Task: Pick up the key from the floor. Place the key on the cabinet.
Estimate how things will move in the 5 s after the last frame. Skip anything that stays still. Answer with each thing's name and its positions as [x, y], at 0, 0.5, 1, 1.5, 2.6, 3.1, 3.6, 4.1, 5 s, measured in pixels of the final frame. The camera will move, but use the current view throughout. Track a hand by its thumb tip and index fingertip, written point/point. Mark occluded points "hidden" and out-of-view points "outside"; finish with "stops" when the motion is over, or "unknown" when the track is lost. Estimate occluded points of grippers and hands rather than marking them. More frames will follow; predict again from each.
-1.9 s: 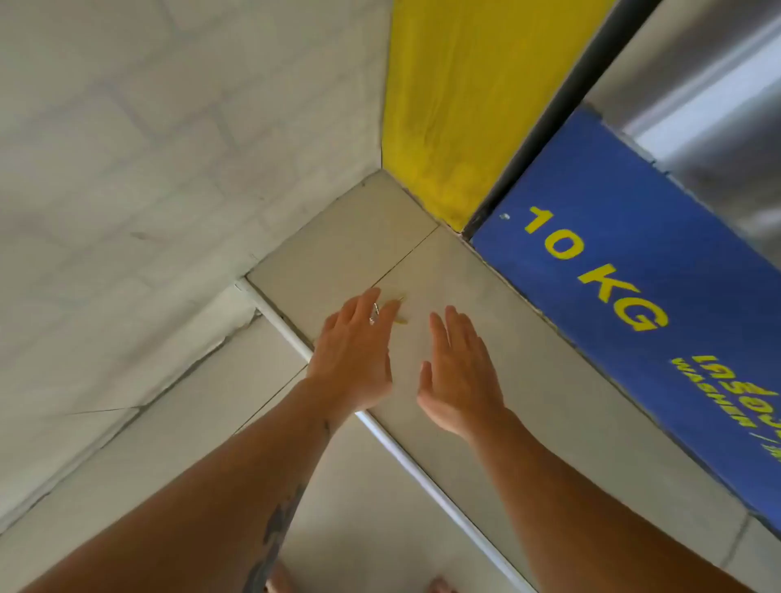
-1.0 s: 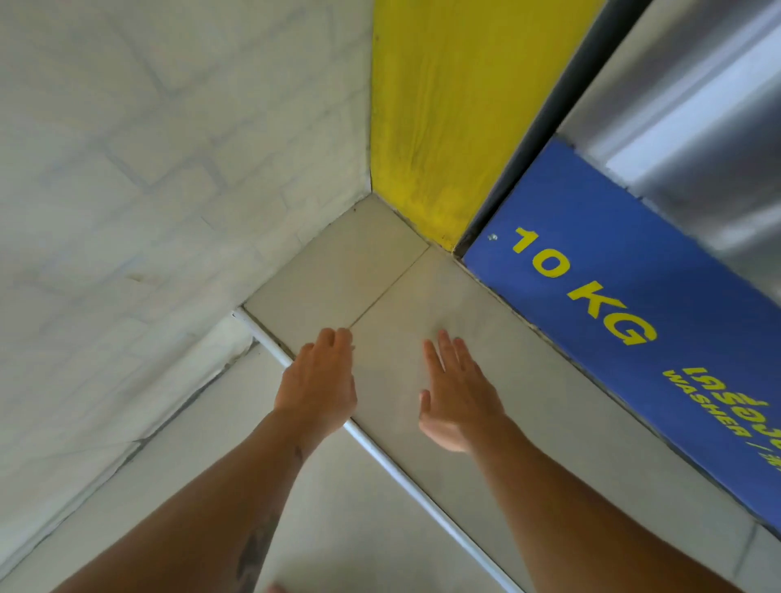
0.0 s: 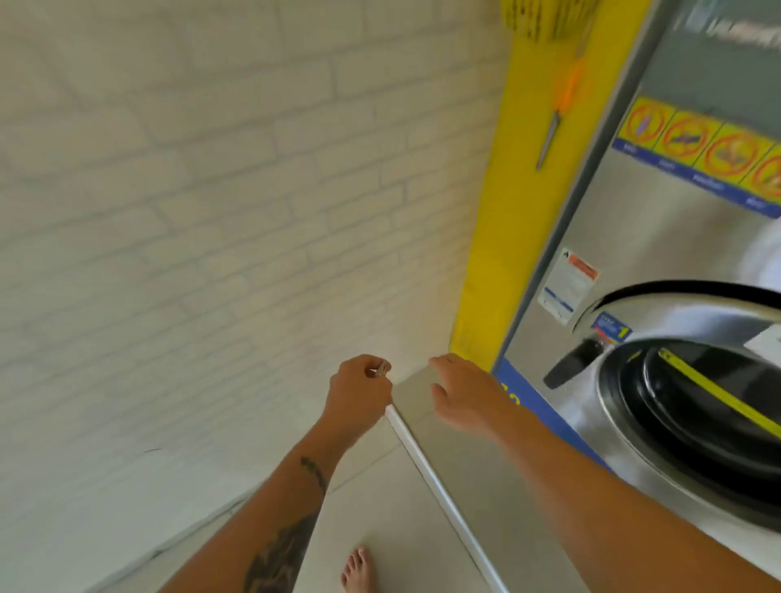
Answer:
small bunch of metal keys: [378, 369] [156, 488] hidden hidden hidden hidden hidden hidden hidden
left hand: [374, 384]/[390, 369] [134, 544]/[160, 498] unknown
right hand: [435, 381]/[431, 355] [268, 477]/[255, 421] unknown

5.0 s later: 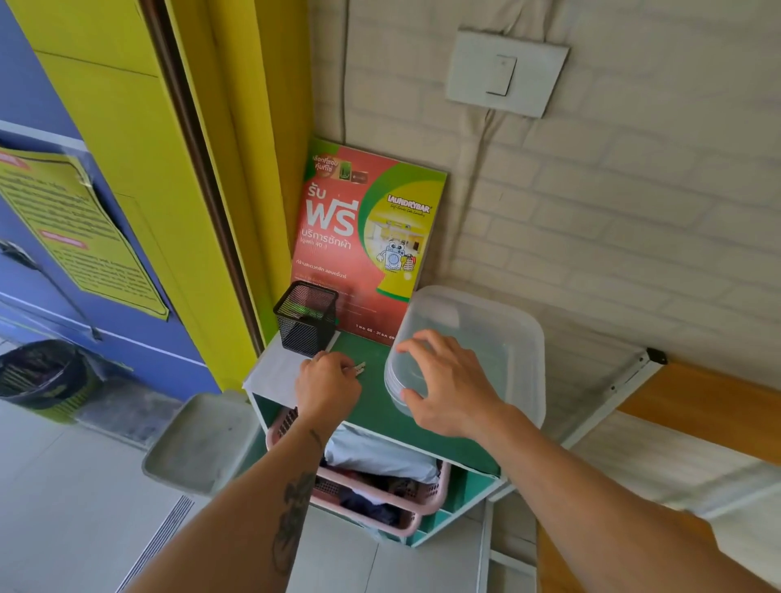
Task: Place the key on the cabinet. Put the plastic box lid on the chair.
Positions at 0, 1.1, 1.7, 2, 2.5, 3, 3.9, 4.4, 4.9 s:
small bunch of metal keys: [356, 368] [339, 376] stops
left hand: [344, 372]/[355, 367] [384, 390]/[391, 367] [388, 388]/[389, 366] [387, 390]/[390, 365] [386, 390]/[388, 365] [388, 342]/[394, 326] [426, 343]/[407, 326] [430, 349]/[411, 324] [439, 344]/[426, 312]
right hand: [404, 389]/[400, 348] [406, 404]/[421, 362] [404, 407]/[422, 372] [406, 406]/[423, 372] [414, 384]/[428, 351] [425, 391]/[433, 345] [506, 365]/[519, 350] [516, 371]/[542, 347] [535, 367]/[557, 342]

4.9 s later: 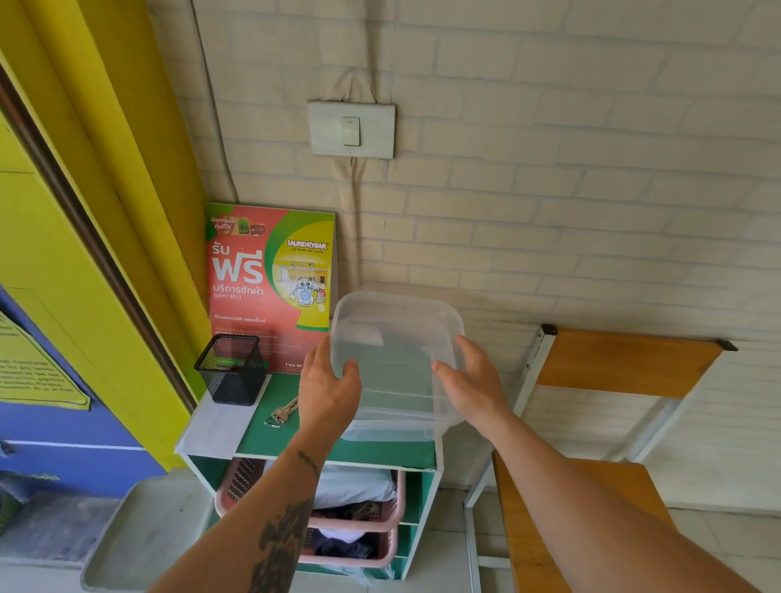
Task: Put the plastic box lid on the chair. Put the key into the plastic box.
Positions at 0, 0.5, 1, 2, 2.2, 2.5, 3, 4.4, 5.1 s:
small bunch of metal keys: [282, 415] [282, 415] [282, 415] [282, 415] [282, 415] [282, 415] [282, 415] hidden [339, 335]
clear plastic box lid: [397, 359] [525, 382] [625, 474] [575, 521] stops
left hand: [351, 361]/[337, 336] [491, 381]/[466, 358] [588, 475]/[560, 462] [539, 530]/[532, 512] [544, 513]/[537, 491] [552, 475]/[555, 462] [520, 429]/[535, 418] [285, 414]/[295, 397] [334, 341]/[347, 333]
right hand: [436, 360]/[453, 336] [586, 396]/[595, 366] [682, 502]/[674, 461] [611, 539]/[606, 513] [609, 524]/[609, 493] [618, 484]/[608, 452] [564, 412]/[554, 380] [439, 382]/[439, 346] [434, 387]/[437, 346]

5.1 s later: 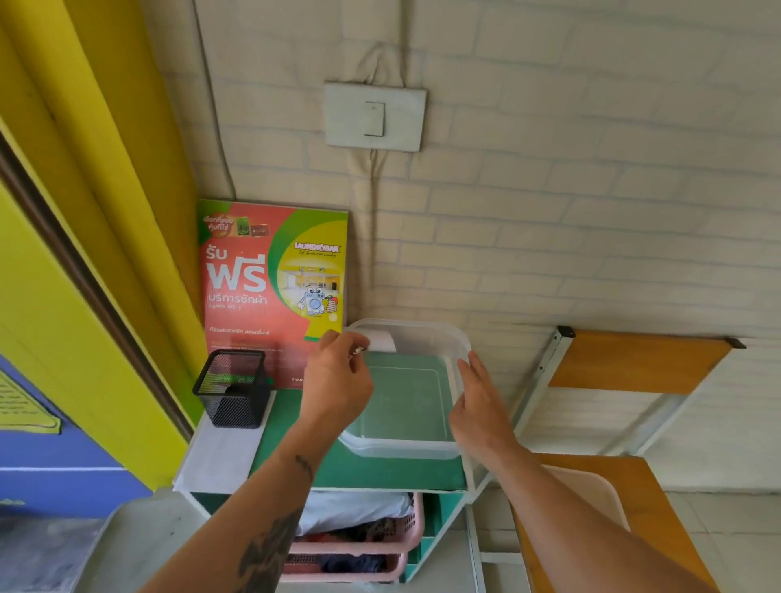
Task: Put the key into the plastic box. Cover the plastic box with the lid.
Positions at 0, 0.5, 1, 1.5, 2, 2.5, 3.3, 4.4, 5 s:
small bunch of metal keys: [358, 350] [393, 366] [395, 409] stops
clear plastic box lid: [583, 501] [583, 501] [583, 501] [583, 501] [583, 501] [583, 501] [593, 524] [604, 377] [427, 377]
left hand: [354, 357]/[368, 348] [389, 371]/[405, 362] [389, 373]/[409, 362] [444, 368]/[471, 360] [591, 456]/[612, 452] [581, 518]/[580, 501] [569, 539]/[552, 502] [559, 385]/[540, 344] [379, 384]/[367, 347]
right hand: [461, 401]/[461, 356] [456, 402]/[458, 356] [455, 397]/[457, 352] [531, 391]/[528, 357] [678, 489]/[663, 458] [676, 552]/[660, 525] [620, 554]/[623, 530] [661, 406]/[651, 376] [468, 399]/[477, 372]

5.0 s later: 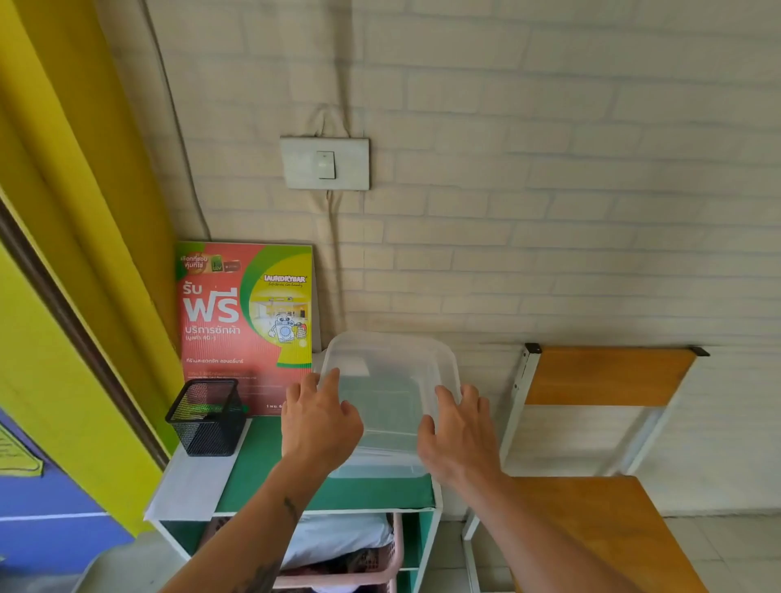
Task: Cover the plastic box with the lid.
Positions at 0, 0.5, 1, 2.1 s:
clear plastic box lid: [390, 394] [374, 395] stops
left hand: [342, 402]/[332, 368] [333, 410]/[322, 376] [341, 403]/[333, 368] [369, 388]/[362, 355]
right hand: [427, 412]/[437, 386] [409, 415]/[420, 388] [413, 405]/[422, 382] [394, 392]/[407, 354]

